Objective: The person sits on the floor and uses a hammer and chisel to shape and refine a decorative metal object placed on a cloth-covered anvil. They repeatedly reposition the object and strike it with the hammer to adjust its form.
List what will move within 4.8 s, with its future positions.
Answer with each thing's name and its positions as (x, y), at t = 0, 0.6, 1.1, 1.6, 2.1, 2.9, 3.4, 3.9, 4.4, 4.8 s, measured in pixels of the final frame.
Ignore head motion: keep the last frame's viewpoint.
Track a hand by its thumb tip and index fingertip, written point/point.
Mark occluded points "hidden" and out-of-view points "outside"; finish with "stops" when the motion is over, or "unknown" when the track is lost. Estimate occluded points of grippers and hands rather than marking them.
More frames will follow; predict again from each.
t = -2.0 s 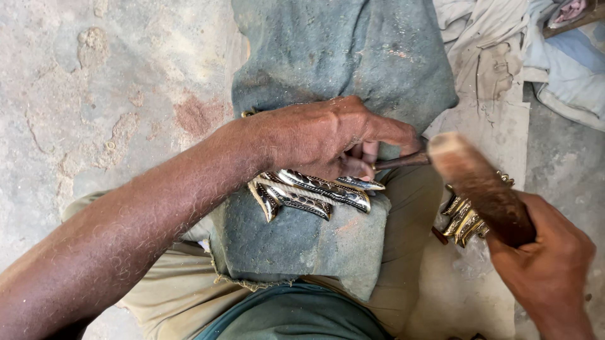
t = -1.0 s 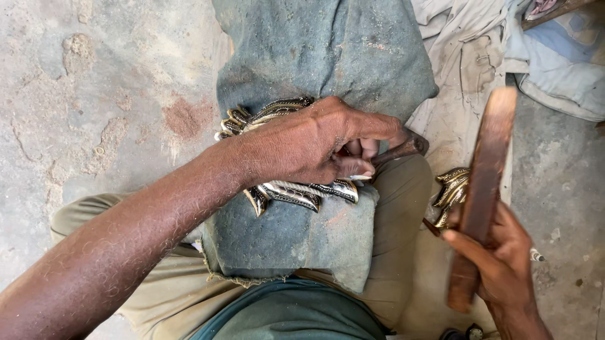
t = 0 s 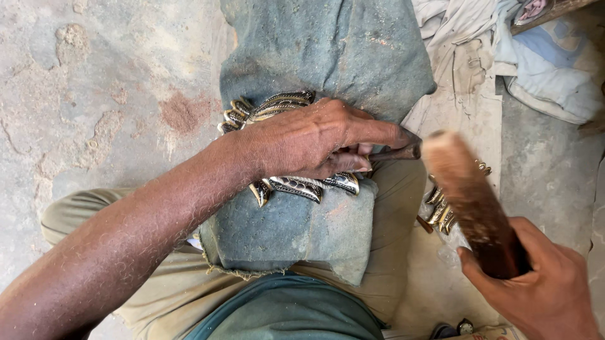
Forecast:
wooden mallet stick: (475, 206) (470, 212) (520, 218) (466, 215) (544, 260) (523, 191) (533, 196) (465, 176) (495, 162) (506, 163)
dark metal chisel: (390, 155) (391, 157) (393, 160) (388, 162) (395, 158) (372, 143) (375, 151) (376, 147) (372, 143) (369, 145)
left hand: (370, 174)/(411, 140) (367, 175)/(410, 144) (368, 176)/(413, 150) (373, 173)/(417, 148) (370, 172)/(410, 147) (351, 154)/(385, 131) (352, 168)/(395, 138) (350, 167)/(402, 135) (350, 161)/(393, 127) (343, 164)/(388, 129)
right hand: (464, 254)/(485, 228) (459, 254)/(480, 236) (455, 258)/(476, 240) (449, 256)/(470, 239) (480, 249)/(496, 252) (455, 227)/(475, 207) (466, 217)/(483, 205) (459, 209)/(474, 192) (453, 207)/(467, 186) (451, 207)/(465, 187)

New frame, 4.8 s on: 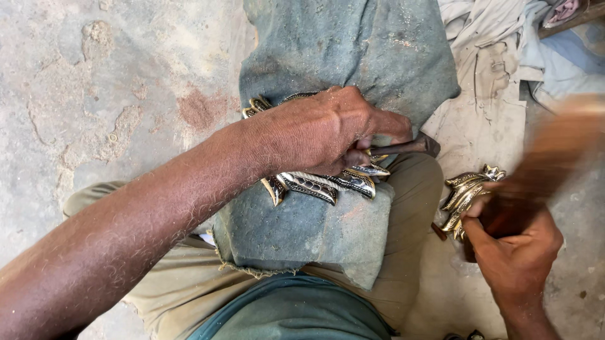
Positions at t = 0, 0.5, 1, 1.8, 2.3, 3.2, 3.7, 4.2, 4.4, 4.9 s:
wooden mallet stick: (534, 177) (537, 198) (542, 205) (495, 164) (557, 184) (538, 171) (483, 158) (483, 164) (486, 171) (470, 160)
left hand: (365, 165)/(415, 133) (367, 161)/(416, 126) (362, 154)/(417, 127) (370, 150)/(417, 126) (368, 152)/(417, 129) (359, 158)/(408, 132) stops
right hand: (471, 218)/(488, 198) (469, 210)/(488, 189) (475, 209)/(497, 185) (479, 201)/(497, 180) (487, 200)/(502, 191) (465, 197)/(479, 179) (455, 197)/(470, 178) (460, 206)/(477, 186) (467, 204)/(482, 190) (465, 203)/(476, 183)

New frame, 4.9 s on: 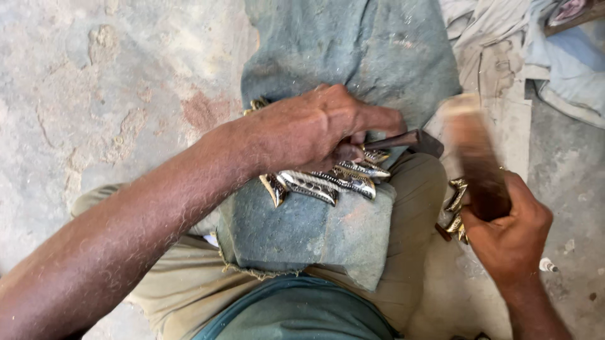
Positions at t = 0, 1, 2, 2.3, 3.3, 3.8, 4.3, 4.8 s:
wooden mallet stick: (475, 159) (499, 160) (487, 203) (520, 213) (482, 197) (533, 210) (459, 219) (472, 215)
dark metal chisel: (389, 143) (388, 142) (399, 152) (397, 153) (398, 151) (395, 149) (397, 167) (381, 121)
left hand: (364, 160)/(412, 126) (367, 150)/(409, 128) (375, 166)/(420, 146) (377, 169)/(417, 142) (375, 169)/(421, 138) (374, 166)/(417, 139) (374, 158)/(419, 153) (361, 146)/(382, 118)
right hand: (470, 202)/(481, 182) (463, 205)/(481, 190) (460, 253)/(489, 225) (457, 257)/(483, 232) (459, 246)/(483, 227) (462, 247)/(481, 233) (446, 249)/(468, 236) (457, 227)/(459, 200)

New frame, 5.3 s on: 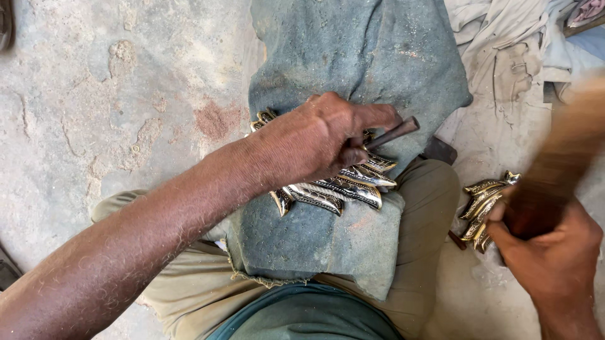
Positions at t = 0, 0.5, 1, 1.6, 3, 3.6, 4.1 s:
wooden mallet stick: (558, 165) (545, 136) (558, 161) (554, 119) (477, 117) (535, 168) (547, 172)
left hand: (363, 153)/(400, 121) (366, 153)/(401, 120) (361, 148)/(396, 115) (360, 149)/(377, 126) (361, 153)/(392, 123) (360, 155)/(392, 111) (360, 152)/(392, 112)
right hand: (489, 218)/(505, 197) (484, 206)/(497, 172) (494, 200)/(509, 172) (484, 198)/(493, 171) (468, 182)/(480, 151) (472, 190)/(482, 156) (486, 200)/(502, 172)

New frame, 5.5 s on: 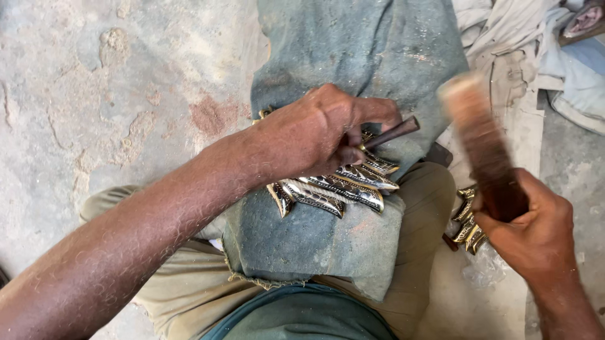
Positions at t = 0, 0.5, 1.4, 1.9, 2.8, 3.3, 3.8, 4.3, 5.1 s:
wooden mallet stick: (483, 148) (548, 187) (450, 220) (429, 230) (422, 233) (422, 234) (425, 230) (557, 225) (555, 284)
dark metal chisel: (389, 135) (393, 137) (187, 174) hidden hidden hidden (180, 187) (371, 139) (381, 158)
left hand: (363, 159)/(398, 114) (365, 159)/(402, 121) (214, 186)/(200, 173) (251, 206)/(260, 207) (259, 223)/(276, 218) (229, 188)/(241, 184) (216, 172)/(205, 145) (357, 157)/(378, 129) (362, 171)/(395, 147)
right hand: (475, 204)/(485, 178) (491, 200)/(502, 178) (421, 242)/(432, 220) (409, 238)/(412, 219) (408, 239)/(399, 225) (408, 244)/(395, 237) (415, 244)/(401, 237) (485, 260)/(507, 242) (476, 269)/(501, 260)

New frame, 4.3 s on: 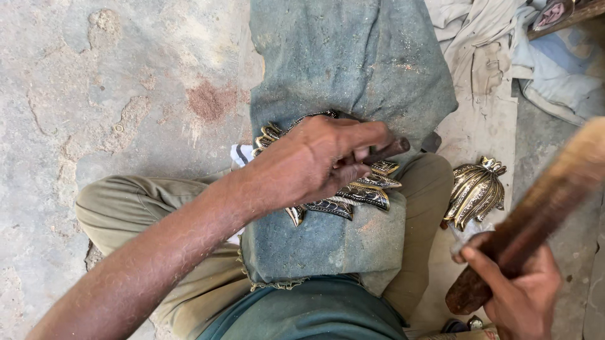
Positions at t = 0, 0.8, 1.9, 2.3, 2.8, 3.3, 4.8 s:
wooden mallet stick: (529, 219) (528, 271) (448, 226) (447, 227) (462, 225) (513, 154) (449, 73)
dark metal chisel: (383, 153) (390, 170) (190, 187) (240, 143) (313, 109) (311, 113) (307, 120)
left hand: (368, 169)/(389, 144) (373, 181)/(404, 160) (191, 193)/(191, 177) (250, 173)/(244, 154) (308, 142)/(316, 116) (306, 143)/(315, 115) (304, 150)/(310, 115)
right hand: (470, 249)/(488, 234) (464, 259)/(485, 251) (423, 224)/(427, 223) (430, 223)/(430, 221) (438, 224)/(443, 218) (467, 220)/(478, 186) (500, 121)/(485, 101)

